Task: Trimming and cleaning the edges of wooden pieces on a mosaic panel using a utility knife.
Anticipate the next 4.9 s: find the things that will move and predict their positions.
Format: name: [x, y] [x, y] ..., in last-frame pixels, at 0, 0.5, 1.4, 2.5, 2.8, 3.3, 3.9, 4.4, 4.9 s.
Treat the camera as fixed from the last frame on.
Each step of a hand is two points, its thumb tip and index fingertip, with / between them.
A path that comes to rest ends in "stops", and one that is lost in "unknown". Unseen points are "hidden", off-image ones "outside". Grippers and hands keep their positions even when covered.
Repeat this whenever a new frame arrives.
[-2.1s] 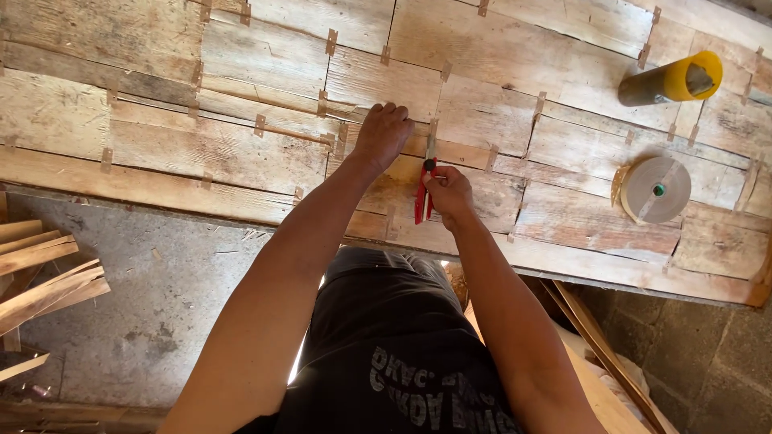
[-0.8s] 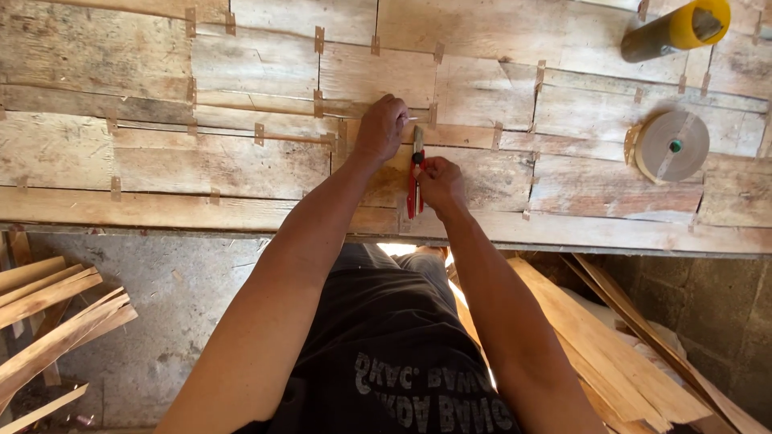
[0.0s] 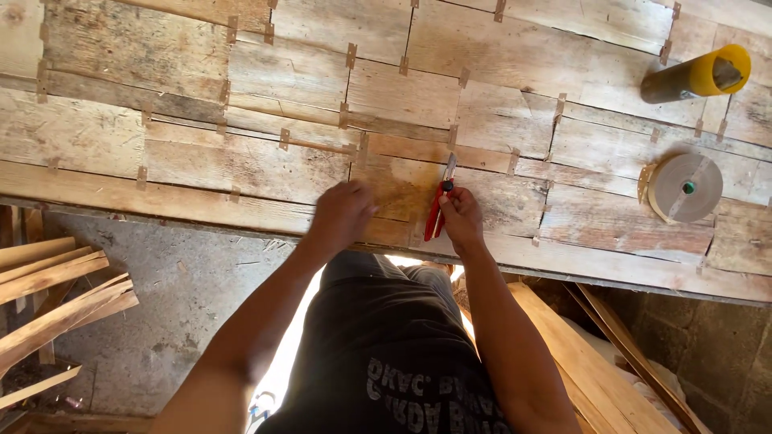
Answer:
red utility knife: [443, 197] [442, 198] [535, 252] [573, 228] [583, 230] [557, 200] [576, 186] [585, 173] [610, 177]
left hand: [376, 210]/[368, 202] [424, 183]/[417, 147] [468, 219]/[472, 174] [482, 247]/[498, 214] [482, 247]/[499, 214] [477, 246]/[496, 210] [466, 233]/[488, 204] [460, 230]/[489, 206] [465, 221]/[483, 198]
right hand: [442, 196]/[443, 190] [441, 200]/[442, 192] [535, 250]/[539, 244] [568, 222]/[572, 226] [575, 221]/[583, 226] [550, 197]/[555, 196] [572, 183]/[578, 183] [565, 166]/[572, 166] [606, 174]/[616, 177]

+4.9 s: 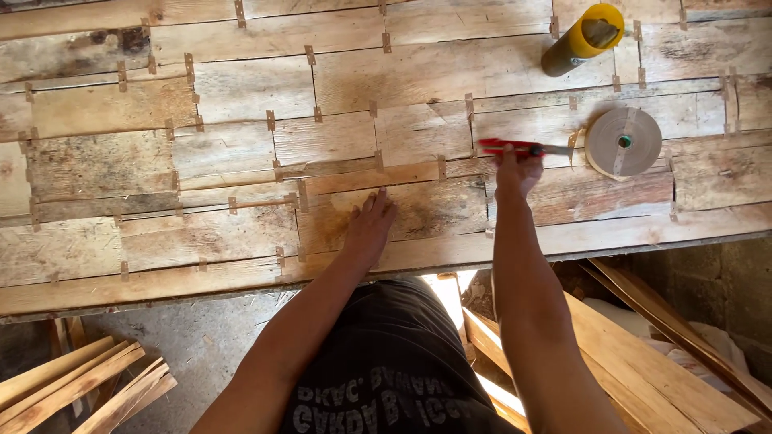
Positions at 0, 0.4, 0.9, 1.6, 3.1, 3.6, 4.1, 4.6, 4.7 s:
red utility knife: [523, 148] [516, 143] [512, 104] [480, 76] [397, 107] [412, 125] [414, 143] [418, 146] [412, 144]
left hand: [380, 229]/[393, 204] [382, 226]/[393, 202] [386, 225]/[395, 202] [387, 221]/[394, 202] [379, 224]/[387, 203] [378, 233]/[389, 204] [356, 260]/[356, 227] [343, 277]/[336, 246] [344, 278]/[335, 246]
right hand: [518, 147]/[531, 147] [507, 142]/[516, 138] [498, 103]/[513, 97] [465, 80]/[470, 76] [388, 114]/[393, 112] [395, 139]/[402, 134] [404, 149]/[413, 142] [406, 151]/[415, 146] [392, 154]/[399, 148]

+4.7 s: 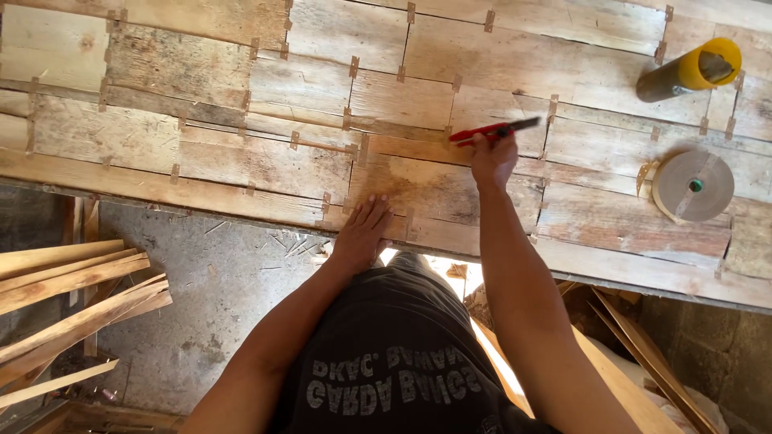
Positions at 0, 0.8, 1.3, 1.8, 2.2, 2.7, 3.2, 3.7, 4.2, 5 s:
red utility knife: [495, 131] [496, 118] [394, 133] [394, 133] [395, 148] [370, 141] [372, 129] [380, 137] [387, 142] [356, 161]
left hand: [389, 242]/[391, 208] [392, 260]/[391, 208] [373, 242]/[369, 206] [338, 240]/[338, 202] [331, 247]/[334, 201] [340, 244]/[335, 198] [347, 242]/[334, 201] [353, 241]/[337, 198] [353, 243]/[339, 199] [352, 251]/[339, 207]
right hand: [471, 136]/[479, 132] [479, 118]/[490, 114] [378, 141]/[386, 135] [375, 136]/[383, 130] [376, 149]/[384, 143] [363, 144]/[371, 138] [366, 134]/[373, 130] [360, 142]/[368, 138] [373, 149]/[382, 144] [350, 171]/[357, 166]

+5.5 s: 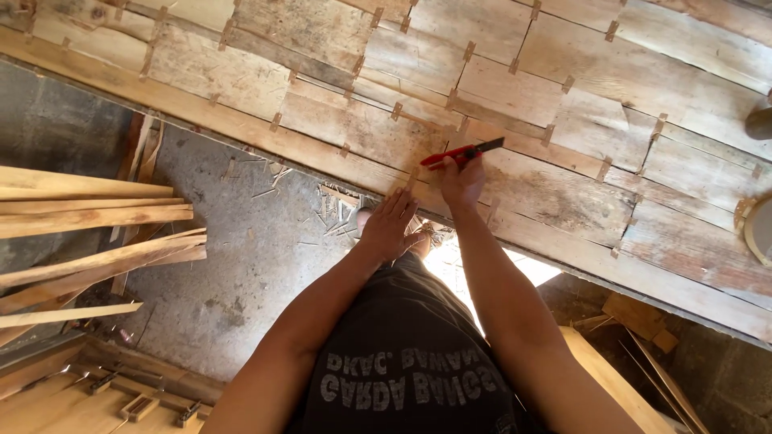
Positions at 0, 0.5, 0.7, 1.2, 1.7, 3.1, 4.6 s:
red utility knife: [462, 153] [444, 175] [439, 173] [451, 177] [453, 172] [439, 168] [457, 202]
left hand: [424, 236]/[415, 199] [408, 243]/[405, 205] [398, 245]/[402, 206] [383, 251]/[397, 211] [381, 252]/[397, 212] [372, 259]/[398, 215] [364, 262]/[392, 215]
right hand: [440, 160]/[448, 156] [437, 179]/[446, 177] [432, 179]/[441, 177] [434, 177]/[441, 174] [434, 169]/[442, 168] [433, 171]/[443, 168] [445, 202]/[457, 201]

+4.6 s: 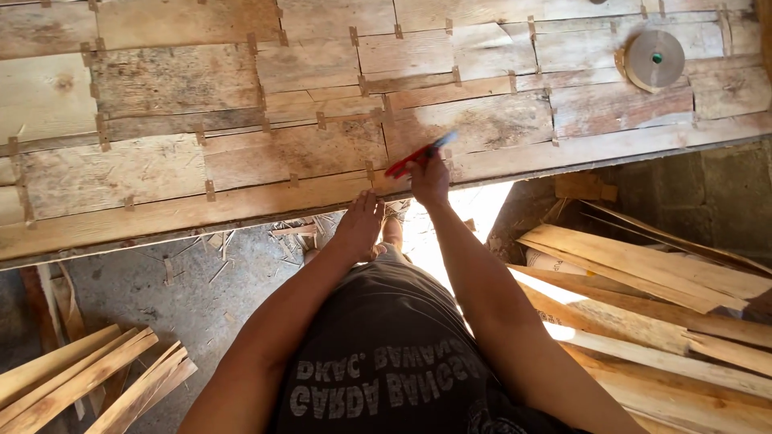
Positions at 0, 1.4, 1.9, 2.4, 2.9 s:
red utility knife: [421, 156] [418, 165] [494, 178] [471, 166] [476, 156]
right hand: [411, 161]/[420, 154] [411, 174]/[417, 167] [477, 181]/[481, 173] [466, 169]/[473, 165] [457, 162]/[465, 158]

